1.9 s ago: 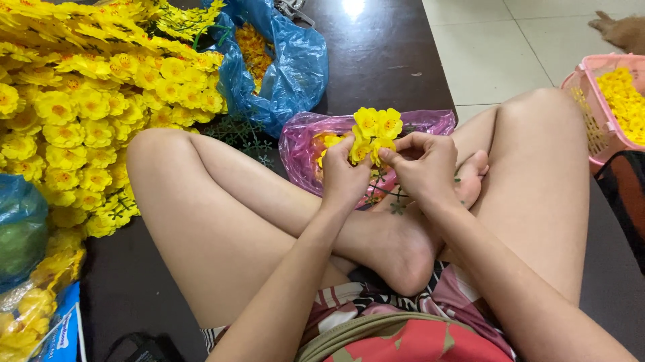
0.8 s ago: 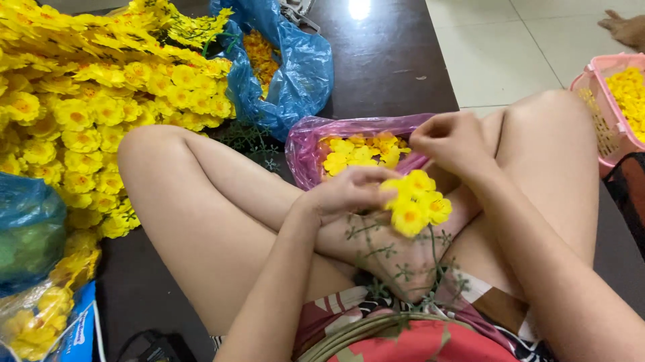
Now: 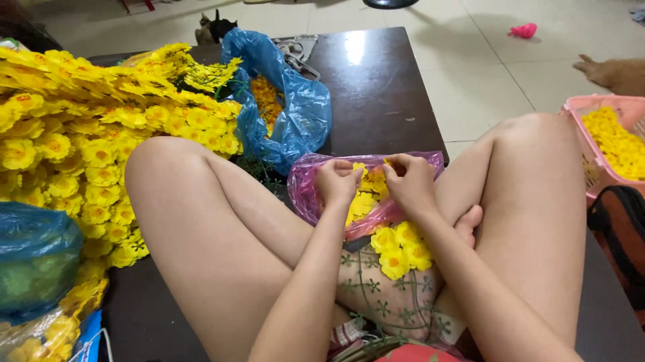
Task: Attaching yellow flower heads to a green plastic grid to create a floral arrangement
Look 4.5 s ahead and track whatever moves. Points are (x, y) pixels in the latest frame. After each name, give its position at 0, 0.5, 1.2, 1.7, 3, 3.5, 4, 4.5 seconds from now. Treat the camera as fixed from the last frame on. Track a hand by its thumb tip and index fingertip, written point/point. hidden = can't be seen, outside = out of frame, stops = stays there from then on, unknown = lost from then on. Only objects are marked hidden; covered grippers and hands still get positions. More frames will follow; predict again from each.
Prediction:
yellow flower head: (359, 168) (364, 170) (352, 173) (358, 175) (364, 173) (364, 174) (365, 175) (367, 179)
left hand: (362, 169)/(348, 164) (364, 166)/(357, 162) (349, 170)/(344, 166) (353, 169)/(353, 165) (360, 174)/(366, 169) (364, 177)/(365, 169) (361, 171)/(363, 168) (366, 174)/(371, 175)
right hand: (384, 167)/(384, 159) (387, 163)/(385, 157) (368, 173)/(370, 164) (359, 187)/(363, 179) (361, 180)/(366, 176) (363, 180)/(369, 177) (367, 174)/(371, 170) (369, 176)/(374, 173)

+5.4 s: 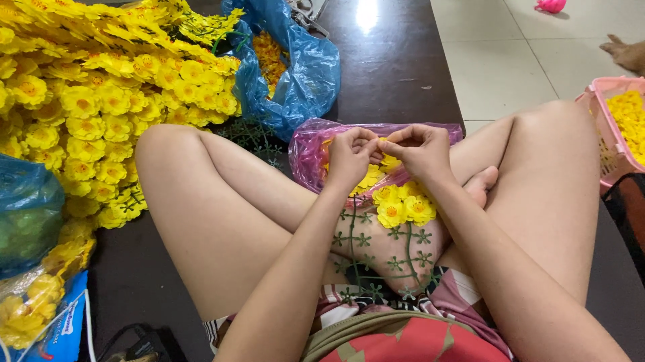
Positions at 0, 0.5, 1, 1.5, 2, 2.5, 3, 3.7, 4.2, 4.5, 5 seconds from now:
yellow flower head: (381, 142) (381, 140) (377, 138) (370, 139) (376, 139) (379, 137) (386, 137) (399, 132) (392, 131) (395, 133) (410, 126)
yellow fabric petal layer: hidden hidden hidden hidden hidden hidden hidden hidden (375, 144) (373, 149) (389, 141)
left hand: (376, 140)/(378, 137) (371, 140)/(376, 132) (373, 137)/(373, 134) (366, 134)/(368, 131) (373, 134)/(379, 135) (373, 134)/(379, 131) (376, 138)/(385, 132) (368, 157)/(369, 156) (378, 146)/(369, 143) (376, 144)/(368, 145) (409, 164)/(391, 141)
right hand: (377, 145)/(386, 135) (371, 147)/(381, 130) (376, 147)/(382, 132) (375, 144)/(380, 137) (376, 144)/(379, 139) (369, 146)/(375, 136) (374, 143)/(387, 128) (389, 131)/(394, 125) (376, 145)/(388, 122) (378, 142)/(387, 124) (390, 130)/(406, 117)

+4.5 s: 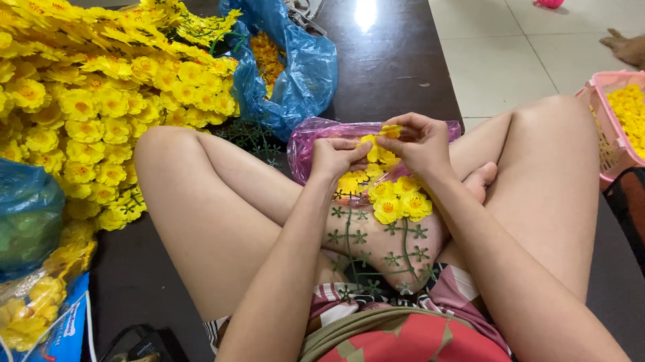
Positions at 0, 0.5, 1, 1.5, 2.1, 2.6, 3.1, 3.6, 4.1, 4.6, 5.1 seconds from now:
yellow flower head: (391, 131) (406, 124) (397, 125) (371, 134) (370, 133) (373, 131) (379, 132) (399, 129) (400, 129) (387, 133) (388, 133)
yellow fabric petal layer: (370, 147) (386, 139) (377, 138) (361, 136) (365, 131) hidden hidden hidden hidden hidden hidden
left hand: (373, 142)/(365, 143) (405, 161)/(388, 139) (382, 140)/(375, 140) (364, 132)/(361, 132) (364, 125)/(361, 122) (369, 127)/(366, 121) (372, 133)/(374, 123) (345, 154)/(352, 150) (362, 159)/(357, 155) (366, 145)/(370, 143) (359, 141)/(365, 136)
right hand: (375, 140)/(383, 121) (386, 127)/(402, 114) (379, 130)/(394, 113) (371, 135)/(370, 123) (366, 146)/(374, 125) (371, 145)/(375, 134) (371, 140)/(388, 130) (385, 129)/(394, 117) (385, 130)/(393, 118) (370, 149)/(380, 126) (370, 148)/(382, 127)

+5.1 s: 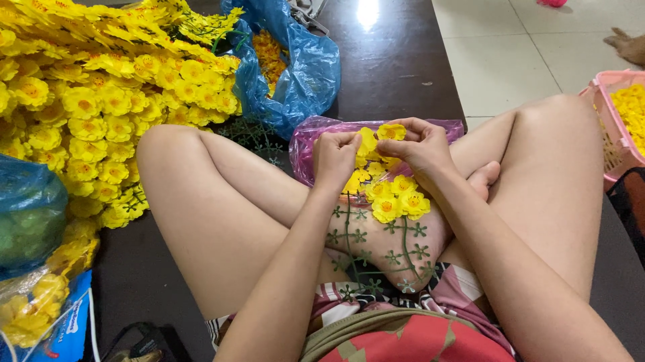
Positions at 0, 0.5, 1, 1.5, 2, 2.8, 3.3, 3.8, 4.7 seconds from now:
green plastic grid with yellow flowers: (383, 234) (383, 234) (383, 234) (383, 234) (383, 234) (383, 234) (383, 234) (382, 217) (375, 183)
yellow flower head: (391, 132) (391, 132) (401, 130) (375, 133) (373, 134) (380, 141) (383, 143) (410, 122) (386, 149)
yellow fabric petal layer: (366, 142) (368, 143) (379, 141) (362, 132) hidden hidden hidden hidden hidden
left hand: (361, 140)/(367, 136) (363, 143)/(369, 140) (376, 152)/(388, 130) (355, 124)/(355, 125) (368, 127)/(368, 123) (376, 142)/(380, 136) (370, 127)/(368, 125) (403, 204)/(381, 170) (377, 144)/(362, 135)
right hand: (373, 147)/(385, 126) (372, 150)/(385, 126) (383, 138)/(394, 122) (372, 140)/(374, 121) (376, 145)/(376, 135) (382, 149)/(382, 143) (366, 148)/(371, 136) (407, 120)/(411, 114) (379, 160)/(385, 142)

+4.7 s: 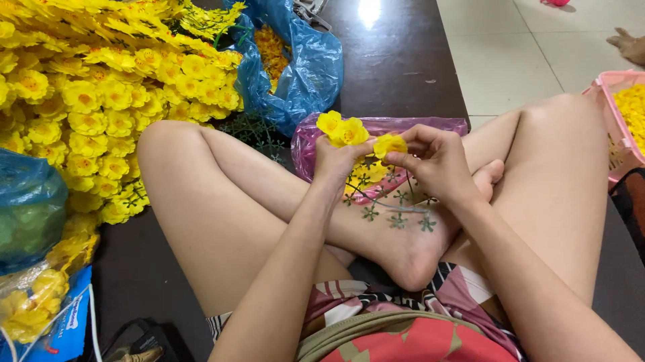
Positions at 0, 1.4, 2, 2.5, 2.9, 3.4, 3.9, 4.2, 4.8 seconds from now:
green plastic grid with yellow flowers: (378, 181) (383, 177) (382, 177) (382, 177) (383, 178) (381, 184) (413, 230) (407, 227) (407, 227)
yellow flower head: (390, 147) (390, 152) (389, 150) (390, 149) (390, 153) (390, 154) (448, 227) stops
left hand: (381, 142)/(365, 133) (390, 149)/(381, 131) (374, 154)/(361, 131) (375, 159)/(361, 136) (379, 160)/(371, 139) (385, 156)/(368, 135) (336, 141)/(329, 140) (336, 161)/(342, 155) (348, 181)/(351, 168)
right hand: (383, 158)/(389, 140) (388, 154)/(392, 149) (389, 152)/(391, 149) (390, 154)/(393, 152) (392, 160)/(395, 156) (389, 156)/(398, 148) (441, 223)/(459, 225) (438, 155)/(440, 164) (407, 148)/(411, 136)

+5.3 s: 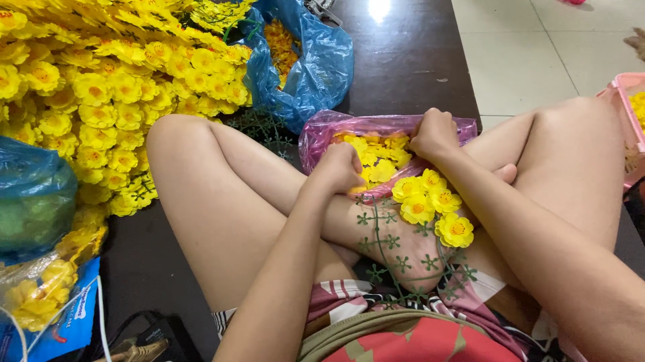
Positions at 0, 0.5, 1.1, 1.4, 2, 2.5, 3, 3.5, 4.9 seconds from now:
small yellow petal piece: hidden hidden hidden hidden (363, 140) (378, 139) (369, 140) (374, 142) (390, 145)
small orange flower center: hidden hidden (421, 130) (416, 133) (397, 136) hidden hidden hidden hidden
left hand: (363, 183)/(361, 175) (363, 192)/(369, 185) (364, 157)/(353, 146) (367, 139)/(367, 139) (366, 140)/(363, 134) (379, 133)/(379, 130) (372, 140)/(370, 137) (372, 142)/(369, 139) (396, 155)/(372, 136)
right hand: (415, 143)/(415, 135) (411, 143)/(423, 132) (422, 132)/(426, 127) (419, 132)/(415, 124) (398, 136)/(399, 128) (384, 155)/(387, 144) (382, 163)/(384, 153) (386, 157)/(391, 148) (397, 143)/(398, 138)

